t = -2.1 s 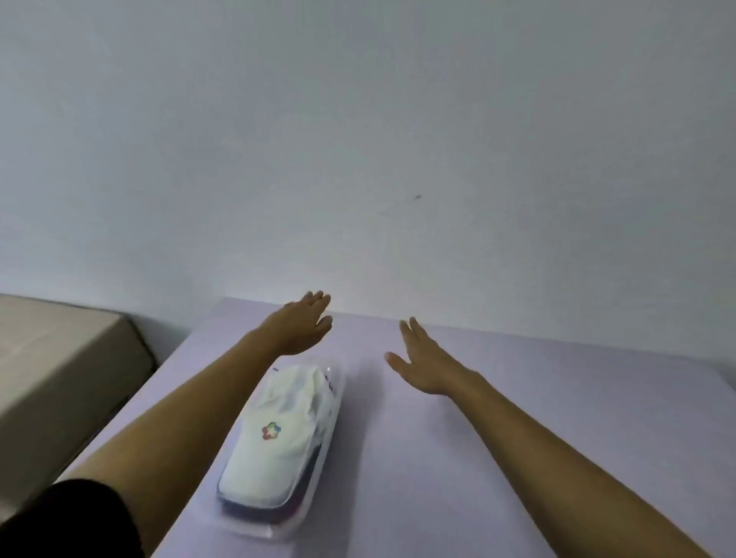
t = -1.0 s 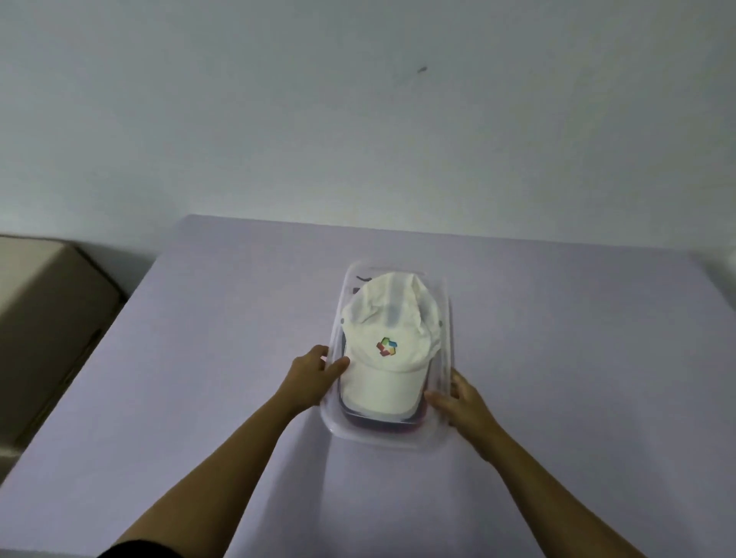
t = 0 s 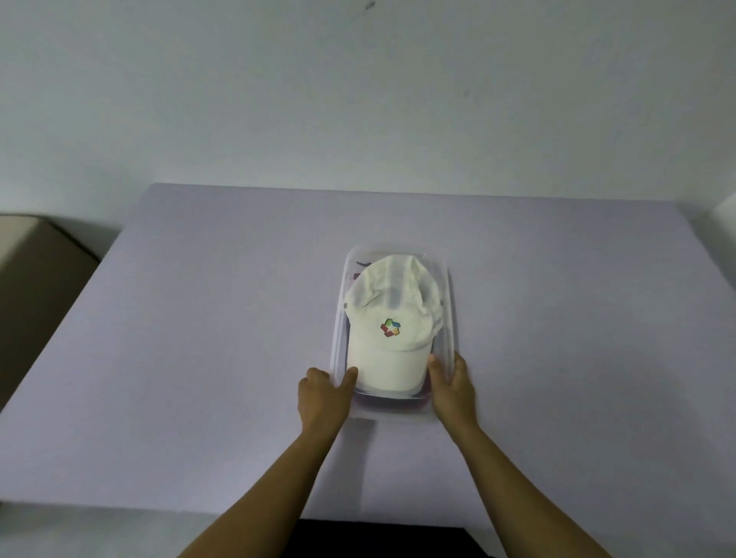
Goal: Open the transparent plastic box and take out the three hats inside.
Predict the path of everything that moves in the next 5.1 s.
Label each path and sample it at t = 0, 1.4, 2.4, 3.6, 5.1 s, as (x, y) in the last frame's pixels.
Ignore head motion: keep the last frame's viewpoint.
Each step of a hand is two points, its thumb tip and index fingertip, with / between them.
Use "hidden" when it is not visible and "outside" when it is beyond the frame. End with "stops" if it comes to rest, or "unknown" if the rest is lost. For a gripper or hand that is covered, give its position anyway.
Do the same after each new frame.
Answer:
transparent plastic lid: (394, 329) (392, 318) (291, 332) stops
white cap with colorful logo: (392, 324) (394, 325) (394, 325) (392, 327) (502, 270)
left hand: (352, 366)/(330, 381) (349, 353)/(329, 340) (251, 371)/(236, 360) (355, 337)/(337, 315) (357, 337)/(338, 314)
right hand: (433, 356)/(452, 349) (469, 349)/(447, 352) (446, 384)/(455, 351) (416, 329)/(433, 318) (425, 279)/(427, 274)

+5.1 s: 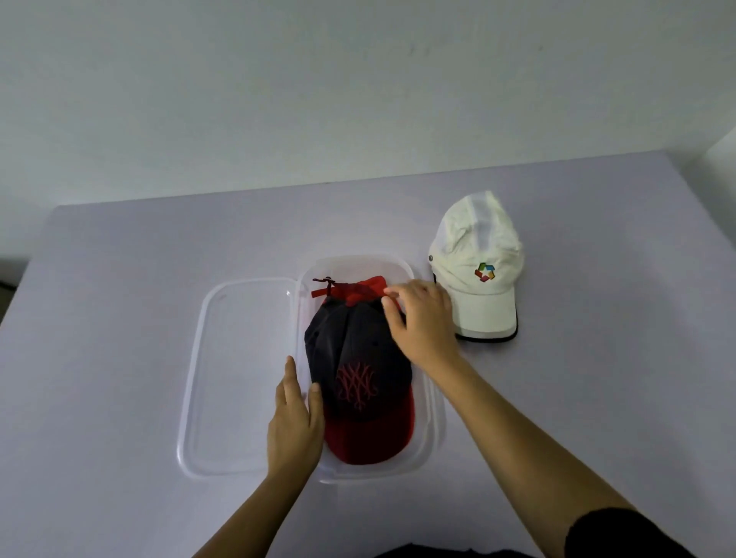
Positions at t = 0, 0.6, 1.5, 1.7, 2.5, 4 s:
black cap with dark red brim: (361, 374) (350, 378) (521, 398) (515, 396) (505, 387) (505, 387)
red cap with black patch: (362, 293) (362, 293) (362, 293) (362, 293) (365, 373) (635, 372)
left hand: (316, 382)/(291, 354) (310, 379)/(282, 335) (516, 379)/(487, 371) (493, 371)/(465, 334) (362, 337)/(334, 323) (634, 332)/(597, 305)
right hand: (388, 299)/(391, 289) (370, 343)/(371, 342) (564, 347)/(560, 338) (539, 351)/(544, 325) (416, 417)/(431, 367) (667, 416)/(675, 392)

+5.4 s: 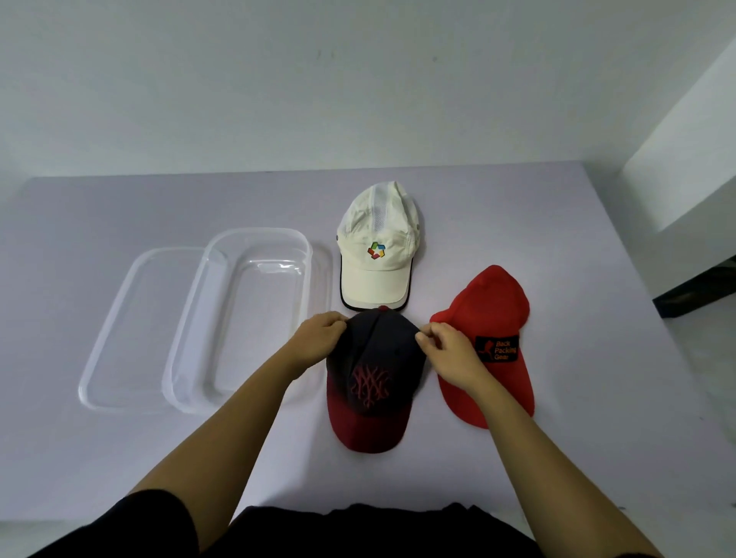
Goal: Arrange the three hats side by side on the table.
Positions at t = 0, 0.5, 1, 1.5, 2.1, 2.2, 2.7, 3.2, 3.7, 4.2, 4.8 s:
black cap with dark red brim: (373, 377) (379, 364) (376, 368) (376, 365) (376, 359) (372, 360) (379, 360) (375, 355) (378, 357) (375, 363) (374, 365)
left hand: (341, 318)/(353, 329) (345, 307)/(342, 329) (335, 313)/(341, 311) (361, 425)/(342, 356) (353, 407)/(343, 367) (351, 408)/(341, 367) (350, 404)/(336, 364) (357, 406)/(343, 369) (367, 408)/(353, 362) (352, 423)/(336, 366) (350, 316)/(335, 301)
right hand: (415, 334)/(414, 340) (422, 318)/(415, 332) (413, 323)/(408, 312) (401, 431)/(413, 359) (407, 432)/(417, 391) (405, 431)/(411, 400) (409, 442)/(421, 389) (393, 411)/(406, 366) (389, 417)/(392, 375) (391, 424)/(401, 378) (367, 431)/(401, 370)

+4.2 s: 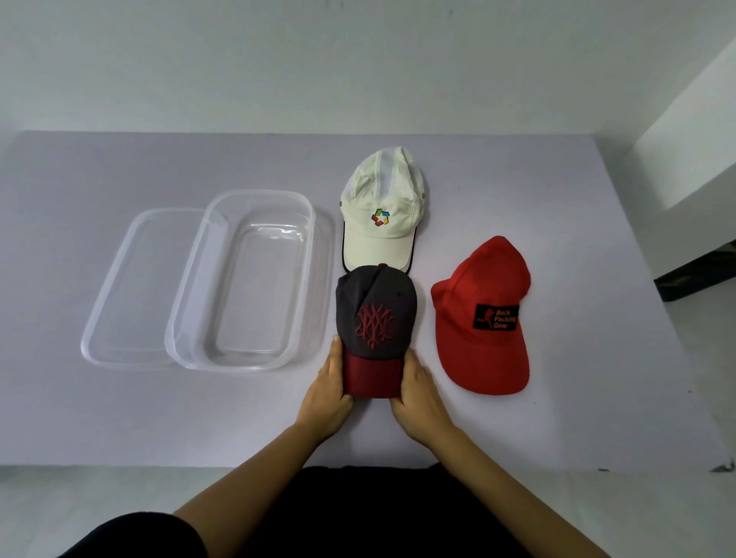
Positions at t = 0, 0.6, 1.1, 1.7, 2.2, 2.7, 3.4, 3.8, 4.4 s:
red cap with black patch: (484, 316) (484, 316) (484, 316) (482, 333) (492, 332) (485, 312) (488, 280) (508, 282) (506, 282)
left hand: (351, 384)/(337, 330) (353, 280)/(337, 266) (429, 298)/(437, 284) (457, 354)/(431, 333) (434, 312)/(445, 325) (454, 313)/(478, 328) (442, 298)/(462, 309) (475, 362)/(478, 287) (453, 333)/(470, 282)
right hand: (390, 387)/(400, 344) (366, 392)/(401, 335) (514, 345)/(530, 307) (507, 422)/(506, 346) (543, 338)/(503, 340) (506, 313)/(481, 317) (540, 312)/(506, 305) (549, 314)/(524, 303) (511, 333)/(548, 282)

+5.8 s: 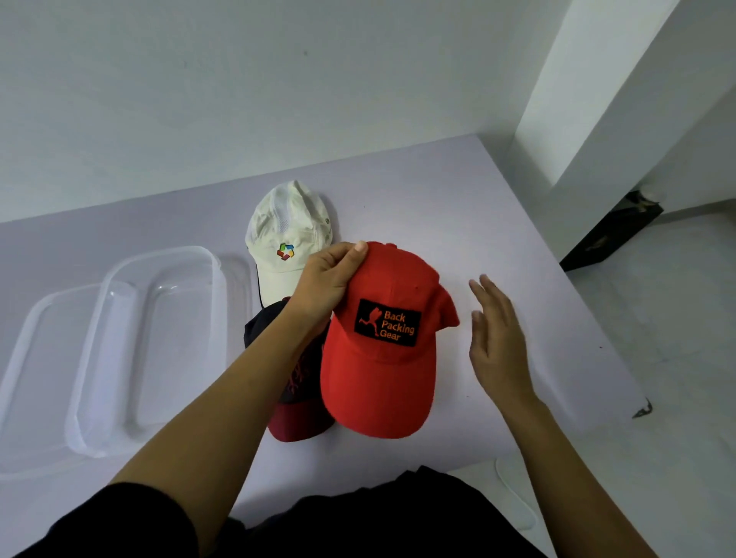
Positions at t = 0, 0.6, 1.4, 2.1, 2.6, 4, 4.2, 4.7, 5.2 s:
white cap with colorful logo: (287, 243) (287, 243) (287, 243) (287, 243) (287, 243) (285, 209) (276, 206) stops
red cap with black patch: (384, 336) (418, 344) (403, 331) (398, 332) (394, 339) stops
left hand: (365, 244)/(376, 260) (389, 279)/(390, 293) (376, 271)/(370, 293) (363, 270)/(370, 268) (264, 244)/(277, 241) (269, 255)/(261, 219) (266, 246)/(251, 212) (265, 249)/(261, 221) (272, 252)/(275, 230)
right hand: (468, 315)/(471, 276) (460, 282)/(452, 310) (438, 275)/(436, 299) (434, 266)/(438, 267) (329, 242)/(323, 240) (304, 254)/(303, 233) (298, 250)/(298, 224) (295, 249)/(294, 217) (292, 248)/(292, 213)

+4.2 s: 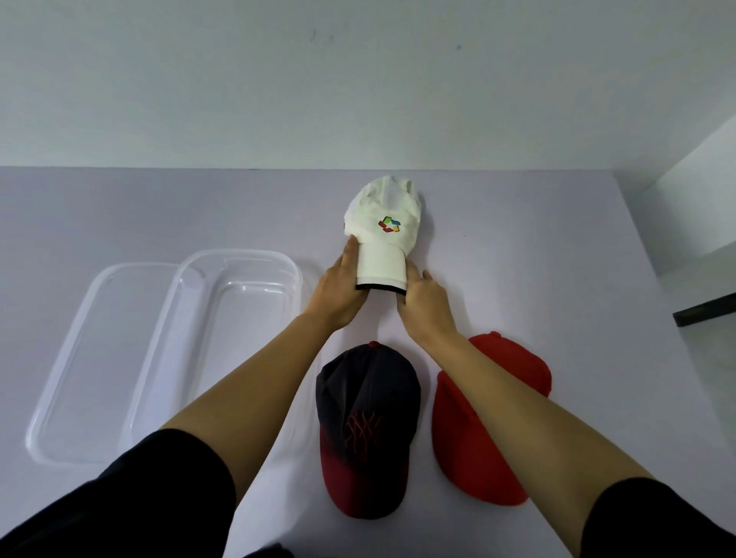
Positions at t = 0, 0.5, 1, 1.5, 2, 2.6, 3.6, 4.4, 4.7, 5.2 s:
white cap with colorful logo: (384, 230) (386, 233) (389, 238) (394, 248) (393, 250) (388, 253) (383, 279) (383, 291) stops
left hand: (364, 275)/(354, 231) (363, 281)/(365, 246) (373, 289)/(379, 260) (375, 228)/(351, 190) (383, 195)/(376, 219) (381, 212)/(374, 230) (349, 256)/(356, 239) (365, 257)/(365, 258) (362, 258)/(363, 262) (375, 249)/(380, 247)
right hand: (399, 289)/(404, 256) (399, 290)/(404, 251) (399, 292)/(407, 249) (442, 314)/(435, 257) (461, 253)/(493, 204) (430, 224)/(421, 235) (418, 246)/(414, 233) (408, 260)/(405, 256) (405, 260)/(410, 266) (395, 258)/(395, 252)

